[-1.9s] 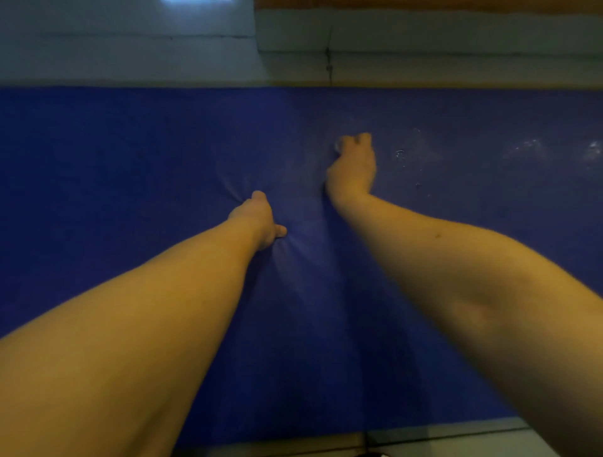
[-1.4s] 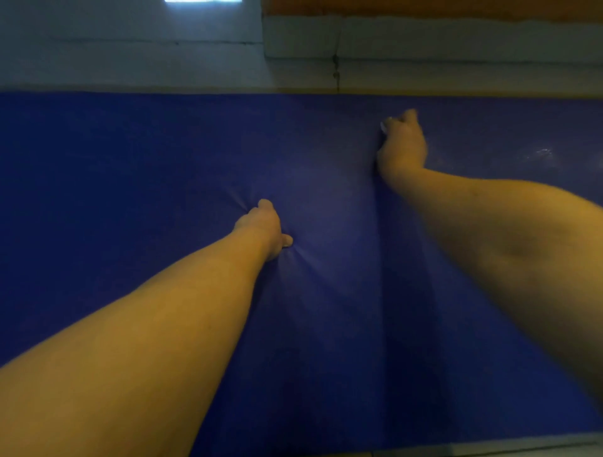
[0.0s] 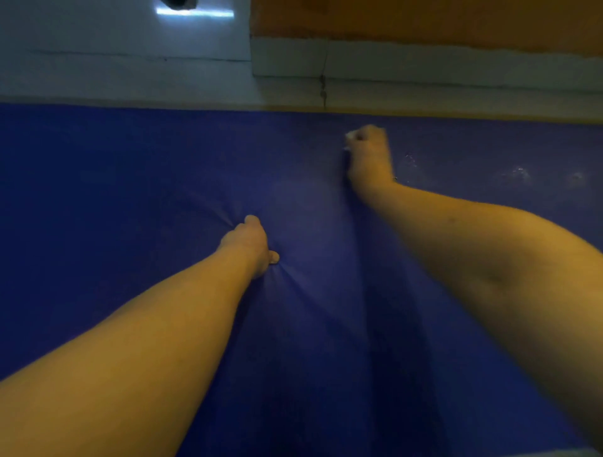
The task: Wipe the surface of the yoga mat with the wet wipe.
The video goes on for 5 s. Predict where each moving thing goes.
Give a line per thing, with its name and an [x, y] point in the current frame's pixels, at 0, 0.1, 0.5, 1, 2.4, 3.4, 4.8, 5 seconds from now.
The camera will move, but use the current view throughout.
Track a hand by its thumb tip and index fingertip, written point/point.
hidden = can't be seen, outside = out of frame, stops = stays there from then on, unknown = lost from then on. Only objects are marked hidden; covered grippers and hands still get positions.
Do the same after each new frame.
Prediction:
white wet wipe: [351, 139] [379, 136] [281, 164] hidden [391, 146] [297, 205] [291, 242] [271, 253]
left hand: [277, 255]/[247, 227] [277, 256]/[247, 227] [276, 256]/[247, 229] [276, 254]/[247, 227] [276, 255]/[246, 229] [275, 254]/[246, 226] [263, 261]/[243, 247] [227, 262]/[219, 254]
right hand: [359, 151]/[352, 143] [381, 151]/[380, 142] [282, 188]/[277, 185] [378, 128]/[385, 122] [394, 151]/[400, 140] [300, 226]/[296, 228] [296, 264]/[285, 260] [278, 275]/[273, 275]

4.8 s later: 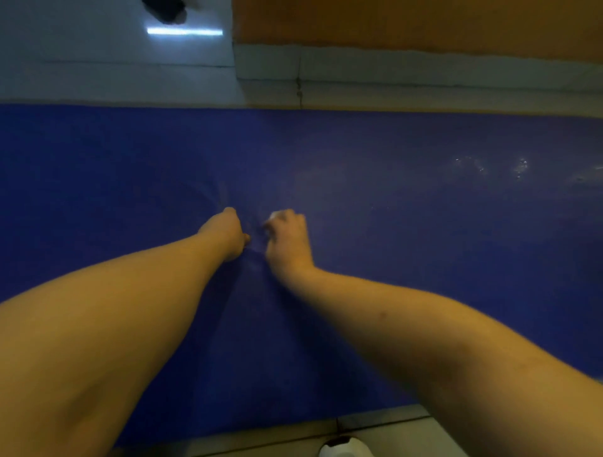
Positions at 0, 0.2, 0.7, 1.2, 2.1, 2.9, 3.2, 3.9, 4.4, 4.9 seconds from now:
white wet wipe: [273, 218] [255, 227] [203, 224] [379, 189] [330, 211] [353, 190] [330, 210] [354, 226] [327, 260] [397, 243]
left hand: [248, 235]/[231, 224] [216, 235]/[209, 230] [181, 239]/[165, 228] [256, 241]/[242, 234] [299, 279]/[276, 243] [300, 278]/[274, 240] [300, 278]/[273, 239] [302, 277]/[273, 233] [300, 278]/[279, 251] [303, 289]/[296, 280]
right hand: [278, 236]/[268, 234] [262, 247]/[257, 247] [224, 253]/[211, 243] [380, 196]/[381, 191] [333, 231]/[326, 228] [360, 196]/[355, 195] [335, 223]/[331, 223] [357, 238]/[354, 238] [331, 266]/[327, 266] [406, 250]/[403, 246]

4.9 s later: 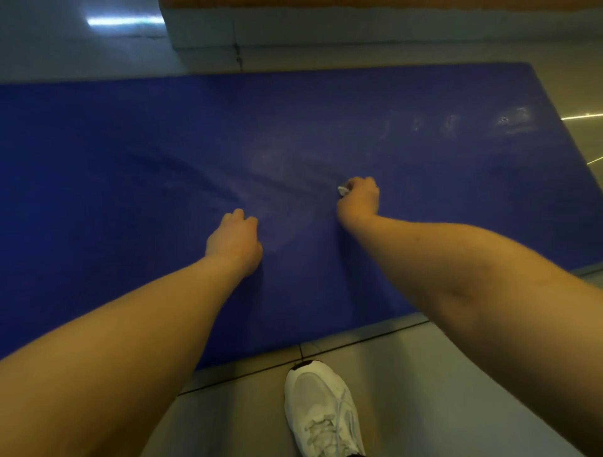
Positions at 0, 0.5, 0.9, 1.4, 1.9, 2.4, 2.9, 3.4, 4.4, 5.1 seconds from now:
white wet wipe: [342, 190] [315, 226] [328, 230] [373, 244] [310, 300] [391, 281] [359, 289] [320, 272] [203, 144] [434, 201]
left hand: [255, 237]/[249, 231] [264, 248]/[260, 244] [276, 262]/[271, 255] [287, 274]/[283, 273] [302, 291]/[296, 285] [302, 288]/[298, 283] [306, 283]/[301, 274] [302, 273]/[294, 260] outside/[213, 75] [439, 266]/[418, 246]
right hand: [350, 195]/[348, 192] [319, 233]/[318, 234] [330, 234]/[329, 233] [374, 251]/[375, 254] [314, 308]/[313, 311] [397, 287]/[395, 287] [364, 291]/[367, 298] [320, 267]/[322, 275] [208, 115]/[234, 120] [437, 213]/[417, 221]

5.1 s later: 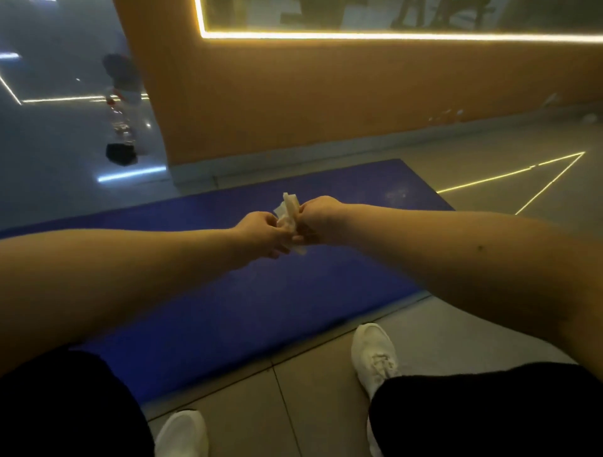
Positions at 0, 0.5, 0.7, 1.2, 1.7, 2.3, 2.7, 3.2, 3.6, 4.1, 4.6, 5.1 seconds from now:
white wet wipe: [289, 215] [321, 216] [318, 217] [316, 221] [327, 235] [324, 273] [338, 279] [325, 296] [321, 296] [327, 293] [300, 305] [358, 279]
left hand: [295, 237]/[289, 234] [309, 227]/[310, 227] [310, 220]/[308, 221] [311, 227]/[297, 220] [321, 225]/[314, 229] [316, 265]/[312, 265] [338, 290]/[340, 293] [301, 299]/[298, 285] [297, 304]/[293, 284] [295, 303]/[289, 290] [292, 304]/[288, 297] [296, 307]/[291, 297]
right hand: [294, 220]/[291, 227] [331, 216]/[325, 217] [332, 209]/[322, 215] [332, 223]/[322, 220] [325, 228]/[325, 231] [329, 274]/[328, 274] [335, 278]/[334, 285] [329, 304]/[324, 303] [324, 300]/[319, 298] [334, 300]/[327, 294] [312, 314]/[301, 305] [363, 284]/[358, 280]

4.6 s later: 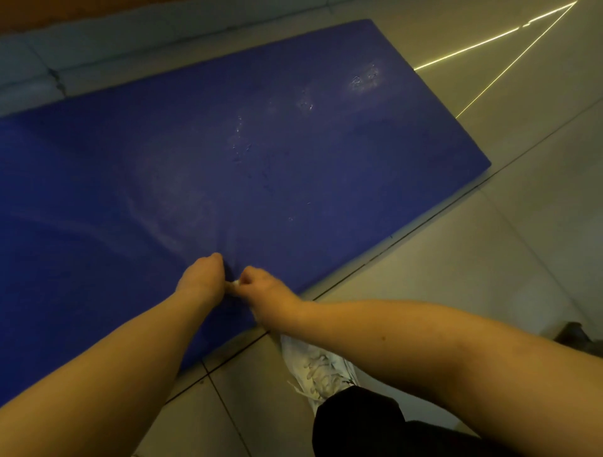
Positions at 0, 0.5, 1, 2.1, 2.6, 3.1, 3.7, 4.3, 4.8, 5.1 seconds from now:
white wet wipe: [235, 284] [316, 229] [281, 261] [221, 268] [285, 205] [252, 191] [197, 213] [151, 236] [212, 167] [198, 169]
left hand: [225, 282]/[216, 274] [231, 287]/[220, 274] [231, 284]/[219, 273] [202, 270]/[198, 272] [172, 275]/[171, 272] [173, 274]/[171, 269] [173, 272]/[172, 268] [131, 253]/[127, 250] [134, 255]/[130, 254] [132, 255]/[130, 255]
right hand: [254, 294]/[237, 283] [323, 236]/[315, 230] [290, 272]/[281, 266] [233, 284]/[223, 275] [286, 211]/[283, 209] [251, 201]/[260, 207] [212, 221]/[201, 217] [155, 280]/[151, 243] [207, 201]/[213, 170] [184, 208]/[196, 177]

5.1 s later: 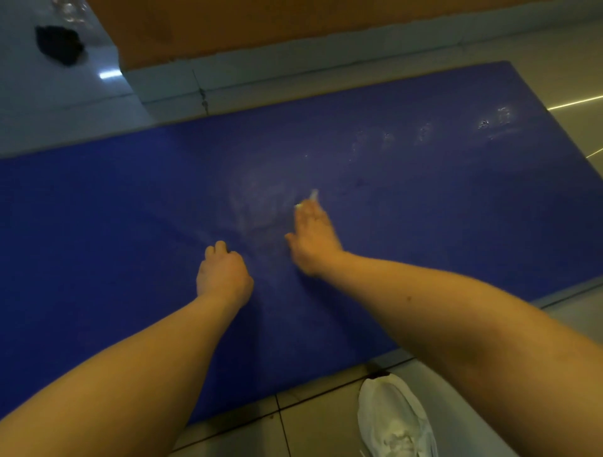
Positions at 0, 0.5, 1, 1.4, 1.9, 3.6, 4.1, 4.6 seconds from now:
white wet wipe: [309, 199] [360, 164] [283, 219] [407, 235] [314, 300] [253, 202] [265, 169] [368, 138]
left hand: [237, 270]/[234, 269] [234, 266]/[231, 266] [248, 269]/[233, 262] [267, 304]/[254, 283] [280, 330]/[271, 303] [256, 192]/[252, 196] [266, 196]/[259, 187] [332, 183]/[338, 175]
right hand: [288, 234]/[305, 205] [340, 189]/[359, 168] [275, 262]/[278, 229] [383, 262]/[401, 237] [311, 316]/[313, 283] [258, 184]/[250, 193] unknown

